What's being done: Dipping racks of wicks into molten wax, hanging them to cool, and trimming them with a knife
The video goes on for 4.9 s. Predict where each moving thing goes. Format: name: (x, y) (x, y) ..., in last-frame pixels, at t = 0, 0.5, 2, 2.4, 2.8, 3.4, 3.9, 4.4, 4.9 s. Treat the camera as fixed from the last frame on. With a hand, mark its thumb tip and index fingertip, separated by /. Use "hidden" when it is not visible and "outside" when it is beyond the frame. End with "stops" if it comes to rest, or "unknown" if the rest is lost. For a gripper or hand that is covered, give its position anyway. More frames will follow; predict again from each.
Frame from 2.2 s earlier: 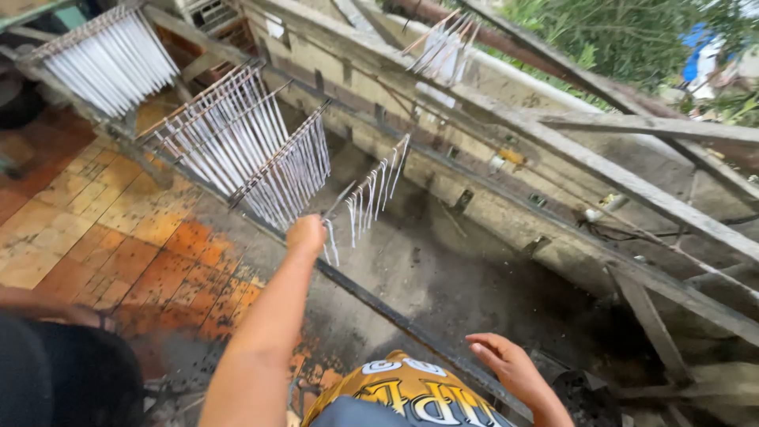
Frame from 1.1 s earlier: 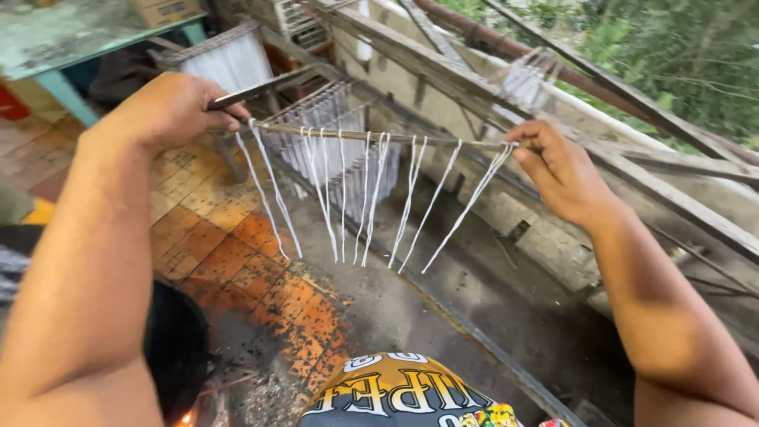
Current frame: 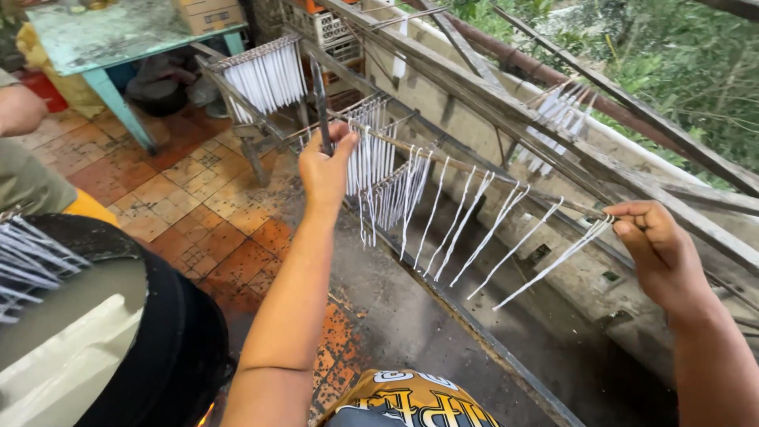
wooden stick with hanging white wicks: (471, 171) (495, 178) (498, 181) (514, 189) (553, 266) outside outside outside outside
knife with a dark handle: (321, 109) (347, 121) (349, 122) (371, 103) (400, 135) (465, 323) (510, 357) (458, 389) (494, 392)
left hand: (355, 136)/(349, 128) (384, 143)/(376, 142) (379, 150)/(383, 139) (403, 133)/(402, 147) (436, 161)/(430, 182) (478, 353)/(472, 363) (509, 386)/(511, 389) (444, 394)/(450, 389) (472, 390)/(476, 390)
right hand: (621, 224)/(611, 214) (652, 245)/(640, 236) (650, 246)/(640, 234) (677, 265)/(665, 252) outside/(738, 393) outside outside outside outside

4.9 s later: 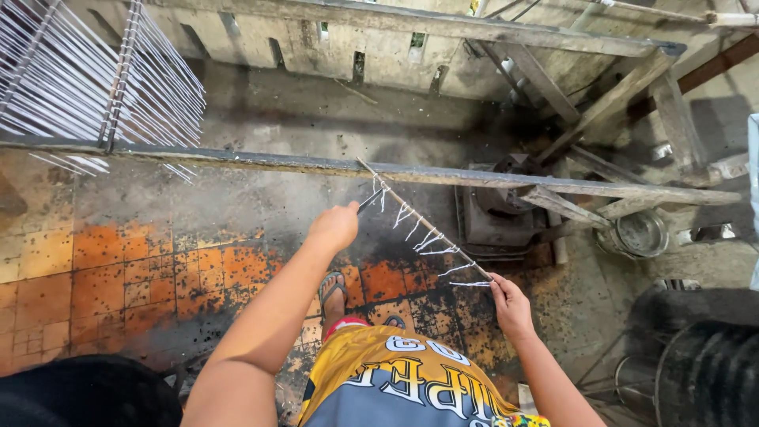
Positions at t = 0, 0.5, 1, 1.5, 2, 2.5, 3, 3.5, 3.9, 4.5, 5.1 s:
knife with a dark handle: (366, 203) (374, 203) (370, 227) (376, 221) (386, 214) (383, 211) (383, 220) (378, 233) (382, 229) (389, 221) (407, 228)
left hand: (349, 217)/(355, 213) (358, 212)/(361, 214) (359, 234)/(360, 239) (340, 272)/(343, 270) (371, 240)/(376, 225) (367, 236)/(375, 225) (365, 243)/(372, 234) (366, 245)/(369, 239) (348, 278)/(352, 270) (370, 250)/(381, 233) (389, 257)/(398, 243)

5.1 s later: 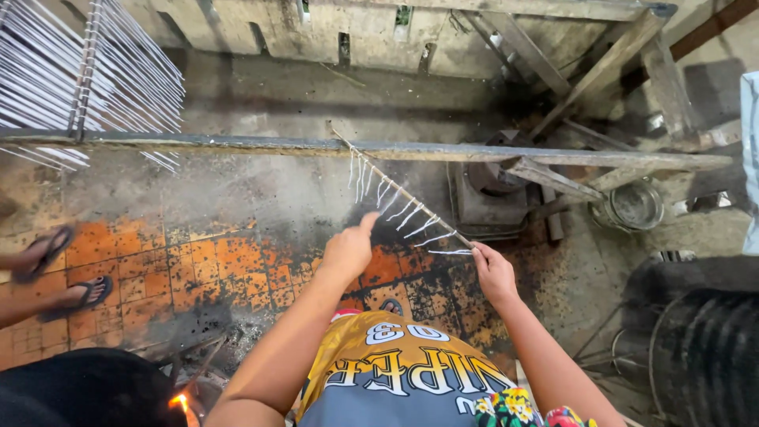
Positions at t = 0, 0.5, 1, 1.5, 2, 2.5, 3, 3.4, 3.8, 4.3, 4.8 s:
knife with a dark handle: (385, 205) (389, 210) (369, 193) (373, 185) (401, 212) (399, 213) (402, 212) (394, 234) (399, 234) (408, 233) (401, 238)
left hand: (367, 236)/(377, 221) (368, 241)/(376, 225) (349, 223)/(359, 212) (354, 218)/(362, 205) (377, 242)/(387, 229) (375, 246)/(385, 231) (383, 234)/(390, 228) (374, 247)/(380, 245) (361, 271)/(363, 277) (385, 253)/(391, 251) (380, 264)/(385, 255)

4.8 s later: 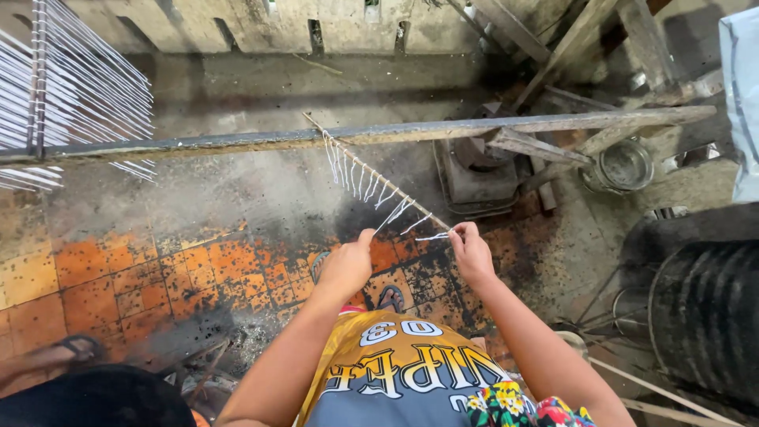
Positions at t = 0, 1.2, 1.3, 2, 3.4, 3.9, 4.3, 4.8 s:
wooden stick with hanging white wicks: (376, 176) (358, 97) (359, 88) (311, 81) (120, 259) (74, 282) (34, 313) (74, 356)
knife with a dark handle: (384, 222) (367, 233) (345, 240) (359, 178) (53, 223) outside outside outside
left hand: (364, 250)/(370, 241) (350, 256)/(353, 250) (328, 263)/(330, 259) (342, 217)/(349, 184) (104, 278)/(116, 283) (29, 322)/(42, 324) (19, 345)/(23, 346) (44, 388)/(63, 389)
right hand: (451, 233)/(456, 231) (504, 179)/(497, 180) (509, 168)/(501, 170) (469, 144)/(461, 146) (279, 176)/(278, 172) (231, 167)/(231, 159) (190, 175)/(184, 165) (217, 192)/(209, 179)

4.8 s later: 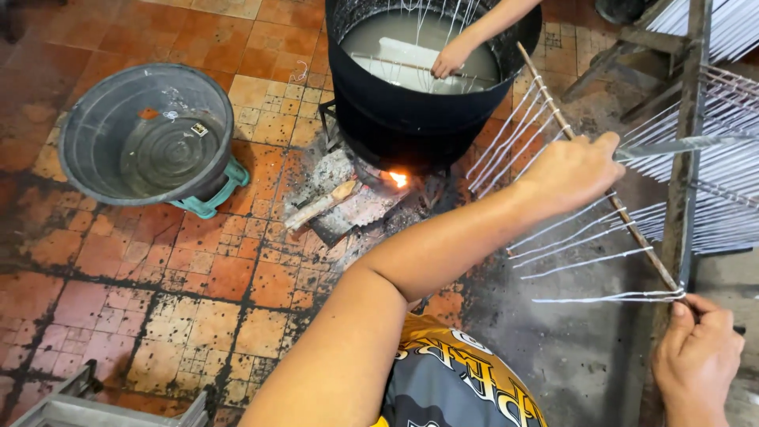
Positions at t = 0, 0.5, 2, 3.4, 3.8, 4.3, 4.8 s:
wooden stick with hanging white wicks: (595, 178) (590, 188) (655, 199) outside outside outside (712, 252)
knife with a dark handle: (670, 147) (662, 160) (734, 285) (660, 342) (593, 332) (569, 286) outside
left hand: (609, 171)/(597, 176) (601, 185)/(592, 189) (718, 328)/(716, 321) (598, 333)/(639, 342) (547, 322)/(578, 330) (516, 293)/(569, 274) (732, 331)/(746, 331)
right hand: (683, 308)/(687, 303) (678, 322)/(684, 317) (685, 328)/(696, 327) outside outside outside outside

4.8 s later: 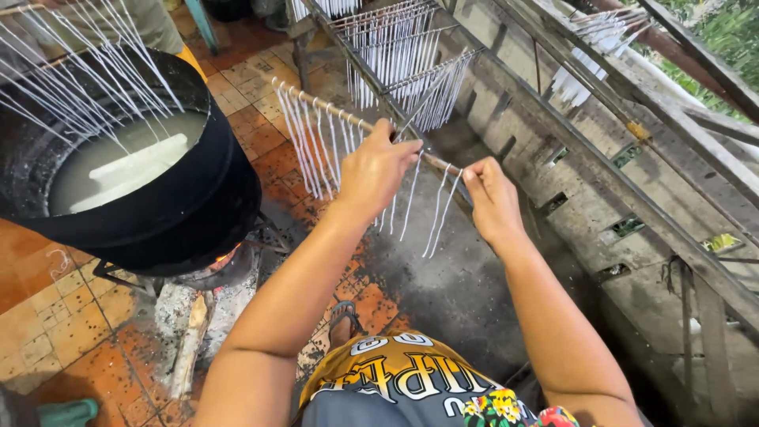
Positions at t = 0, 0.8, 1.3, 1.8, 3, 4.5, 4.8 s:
wooden stick with hanging white wicks: (365, 128) (359, 115) (351, 63) (346, 18) (537, 20) (442, 58) (444, 64)
knife with a dark handle: (407, 122) (399, 94) (378, 15) hidden outside (387, 80) (392, 84)
left hand: (415, 159)/(421, 152) (394, 141)/(396, 137) (376, 73)/(379, 70) (340, 7)/(338, 4) (444, 6)/(447, 14) (388, 97)/(391, 94) (391, 100)/(393, 99)
right hand: (469, 176)/(467, 177) (472, 159)/(466, 164) (464, 124)/(458, 127) (465, 103)/(461, 104) (652, 63)/(650, 60) (485, 62)/(487, 58) (486, 67)/(490, 63)

